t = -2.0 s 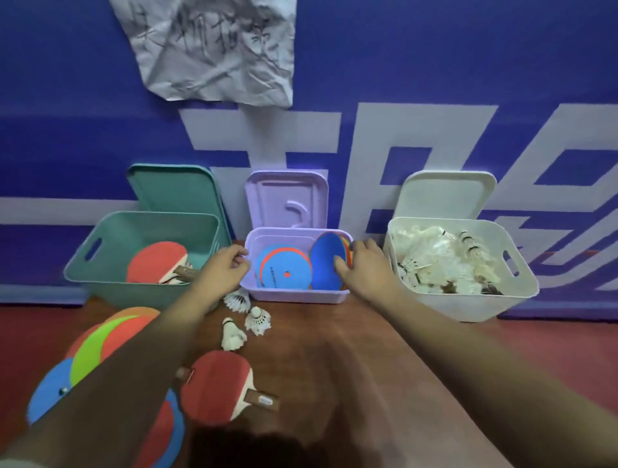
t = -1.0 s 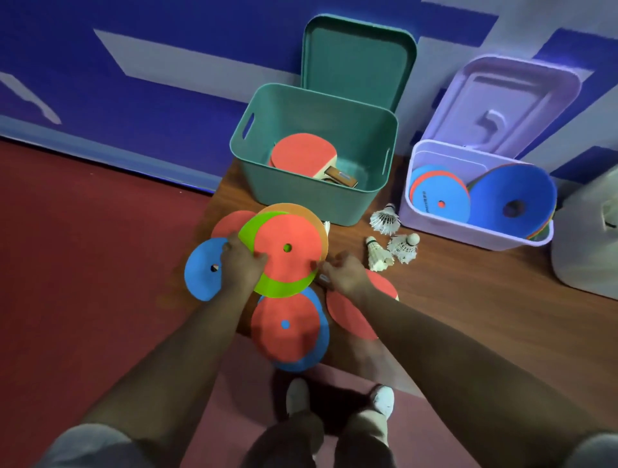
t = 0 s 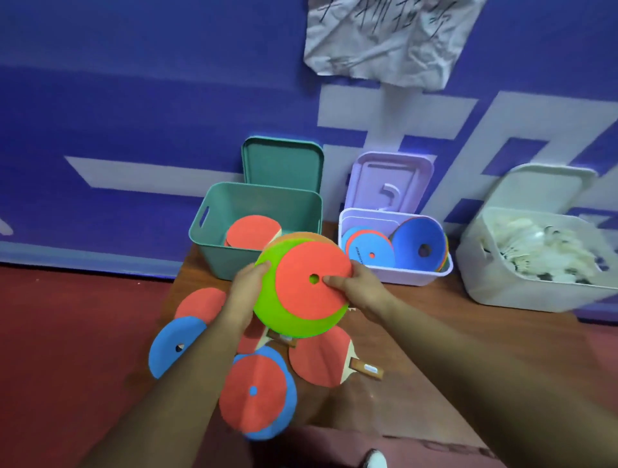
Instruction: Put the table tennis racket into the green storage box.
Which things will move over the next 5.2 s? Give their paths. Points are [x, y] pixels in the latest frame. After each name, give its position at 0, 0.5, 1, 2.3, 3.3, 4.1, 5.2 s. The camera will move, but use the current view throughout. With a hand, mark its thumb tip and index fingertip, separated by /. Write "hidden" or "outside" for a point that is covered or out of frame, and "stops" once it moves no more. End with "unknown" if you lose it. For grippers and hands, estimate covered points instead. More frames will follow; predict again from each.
green and orange saucer cone stack: [299, 285] [366, 247] [343, 215] [421, 242] [415, 245] stops
red flat marker disc: [314, 279] [386, 251] [406, 247] [376, 256] stops
red and blue flat disc stack: [256, 392] [256, 392] [256, 392] [256, 392] [256, 392] [267, 391] [251, 340]
left hand: [272, 265]/[279, 266] [343, 229]/[356, 230] [324, 205]/[317, 208] [417, 229]/[399, 238] [276, 328]/[281, 326] [246, 387]/[238, 389] [190, 347]/[184, 345]
right hand: [324, 278]/[330, 266] [410, 255]/[414, 256] [425, 239]/[424, 241] [436, 249]/[439, 228] [334, 330]/[343, 320] [274, 387]/[278, 380] [264, 340]/[257, 327]

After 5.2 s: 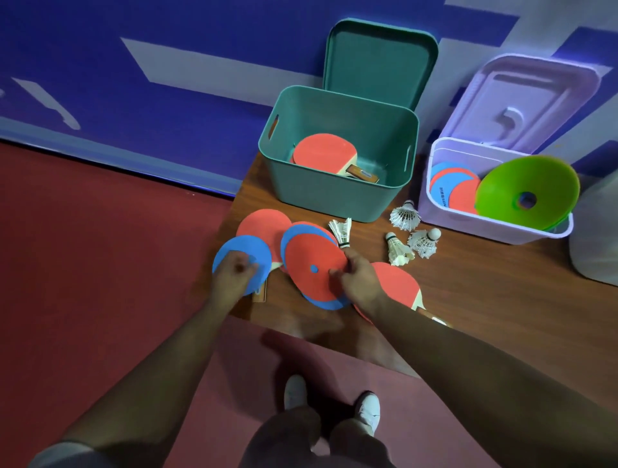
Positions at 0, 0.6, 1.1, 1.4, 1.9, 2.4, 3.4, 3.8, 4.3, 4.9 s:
red and blue flat disc stack: [314, 269] [307, 261] [339, 241] [431, 260] [500, 269] [493, 268] [454, 187] [459, 196] stops
blue flat marker disc: [242, 263] [248, 262] [302, 242] [398, 242] [507, 263] [503, 259] hidden hidden hidden hidden
left hand: [255, 266]/[249, 263] [230, 260]/[223, 256] [309, 227]/[307, 210] [410, 240]/[412, 229] [483, 264]/[501, 254] [485, 258]/[493, 249] [453, 173]/[450, 157] [450, 179]/[448, 167] [383, 263]/[390, 259] [375, 296]/[372, 278]
right hand: [334, 274]/[330, 260] [325, 267]/[320, 251] [356, 241]/[360, 222] [449, 271]/[452, 256] [537, 287]/[542, 280] [537, 279]/[537, 261] [493, 204]/[491, 199] [502, 200]/[500, 195] [459, 249]/[457, 248] [423, 293]/[411, 282]

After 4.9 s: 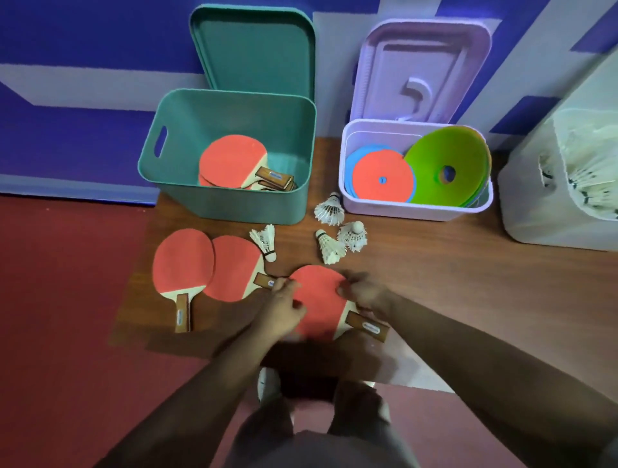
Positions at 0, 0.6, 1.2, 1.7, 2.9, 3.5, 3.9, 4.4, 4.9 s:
red table tennis racket: [321, 303] [296, 264] [230, 270] [169, 244] [227, 145] [228, 154] stops
red table tennis racket: [183, 264] [183, 264] [186, 265] [130, 250] [225, 164] [222, 172] stops
red table tennis racket: [235, 268] [235, 268] [235, 268] [235, 268] [235, 268] [235, 268] [230, 270] [229, 275] [198, 266]
left hand: [302, 306]/[300, 285] [194, 262]/[194, 257] [185, 279]/[150, 269] [111, 246]/[110, 247] [205, 146]/[205, 148] [173, 159]/[178, 152] [185, 268]/[184, 263] [199, 276]/[192, 271] [165, 261]/[163, 248]
right hand: [346, 295]/[336, 284] [319, 265]/[320, 269] [250, 272]/[254, 273] [195, 248]/[198, 246] [257, 162]/[261, 150] [229, 171]/[235, 162] [248, 273]/[260, 263] [251, 308]/[252, 301] [251, 247]/[275, 244]

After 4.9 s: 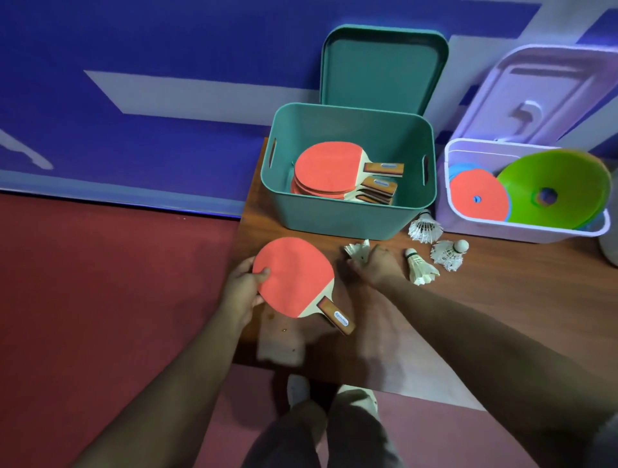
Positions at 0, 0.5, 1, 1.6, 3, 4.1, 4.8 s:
red table tennis racket: [295, 278] [303, 253] [324, 156] [332, 166] stops
white feather shuttlecock: [358, 253] [361, 249] [417, 130] [392, 133] [520, 278] [422, 266] [413, 260]
white feather shuttlecock: [420, 267] [420, 267] [420, 267] [420, 267] [447, 277] [416, 273] [408, 265]
white feather shuttlecock: [449, 254] [449, 254] [449, 254] [449, 254] [449, 254] [442, 254] [440, 233]
left hand: [271, 271]/[269, 258] [280, 241]/[277, 225] [301, 164]/[297, 150] [310, 181]/[299, 165] [453, 286]/[448, 270] [426, 288]/[417, 251] [418, 282]/[409, 251]
right hand: [349, 261]/[369, 258] [355, 261]/[358, 260] [408, 148]/[422, 152] [386, 148]/[398, 147] [526, 297]/[526, 285] [451, 259]/[444, 245] [451, 237]/[455, 231]

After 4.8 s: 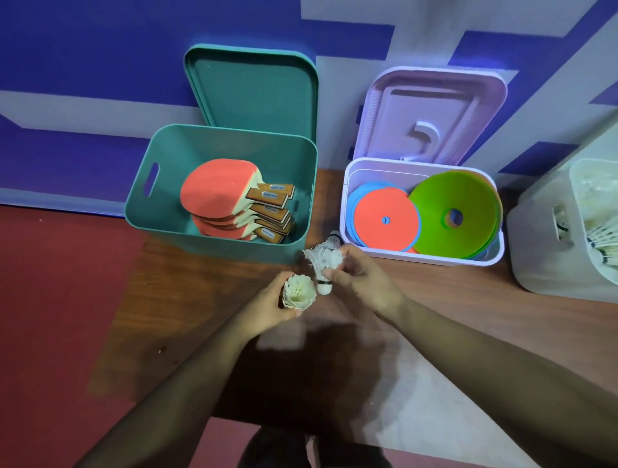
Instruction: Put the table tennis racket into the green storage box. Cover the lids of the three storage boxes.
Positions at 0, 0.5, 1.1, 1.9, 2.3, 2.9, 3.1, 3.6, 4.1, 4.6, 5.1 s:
white feather shuttlecock: [299, 291] [281, 293] [266, 284] [378, 220] outside outside hidden hidden hidden hidden hidden
white feather shuttlecock: [295, 296] [277, 299] [262, 291] [353, 216] [575, 148] outside hidden hidden hidden hidden hidden
white feather shuttlecock: [323, 264] [287, 282] [276, 276] [405, 214] [614, 165] outside hidden hidden hidden hidden hidden
white feather shuttlecock: [332, 241] [332, 241] [326, 253] [436, 210] outside outside hidden hidden hidden hidden hidden
white storage box lid: [594, 150] [594, 150] [594, 150] [594, 150] [594, 150] [594, 150] [594, 150] [594, 150] [594, 150] outside outside
left hand: [303, 316]/[299, 281] [286, 314]/[279, 284] [268, 307]/[265, 280] [365, 247]/[370, 196] outside outside outside outside outside outside outside
right hand: [325, 273]/[330, 266] [286, 307]/[284, 278] [329, 261]/[324, 252] [476, 192]/[457, 173] outside outside outside outside outside outside outside

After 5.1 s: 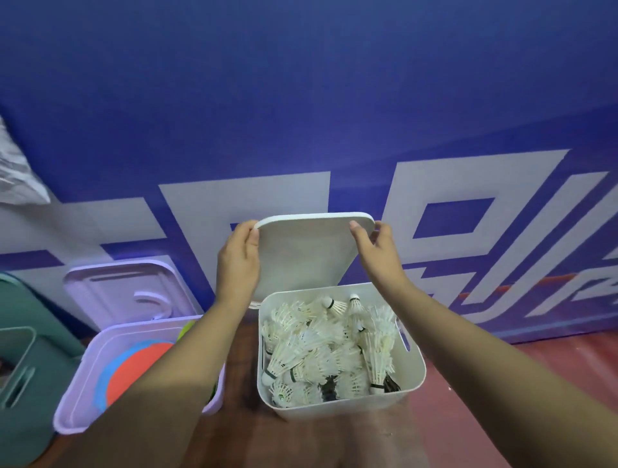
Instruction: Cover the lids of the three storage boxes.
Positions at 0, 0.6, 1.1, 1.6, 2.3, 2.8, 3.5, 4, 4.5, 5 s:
white storage box lid: [307, 253] [288, 301] [341, 336] [332, 348] [329, 341] [333, 344] [333, 342] [342, 333] stops
purple storage box lid: [132, 292] [132, 292] [132, 292] [132, 292] [132, 292] [132, 292] [132, 292] [132, 292] [133, 290] [94, 288]
left hand: [253, 231]/[262, 228] [275, 352]/[279, 317] [260, 352]/[250, 348] [271, 374]/[251, 374] [272, 349]/[250, 344] [277, 348]/[261, 344] [262, 346]/[242, 333] [87, 349]/[70, 349] [81, 305]/[62, 269] [10, 269]/[24, 266]
right hand: [353, 221]/[364, 223] [370, 315]/[363, 294] [441, 339]/[431, 335] [404, 326]/[412, 332] [401, 312]/[401, 319] [405, 316]/[405, 325] [391, 303]/[393, 286] [204, 314]/[225, 296] [143, 286]/[181, 255] [89, 254]/[144, 241]

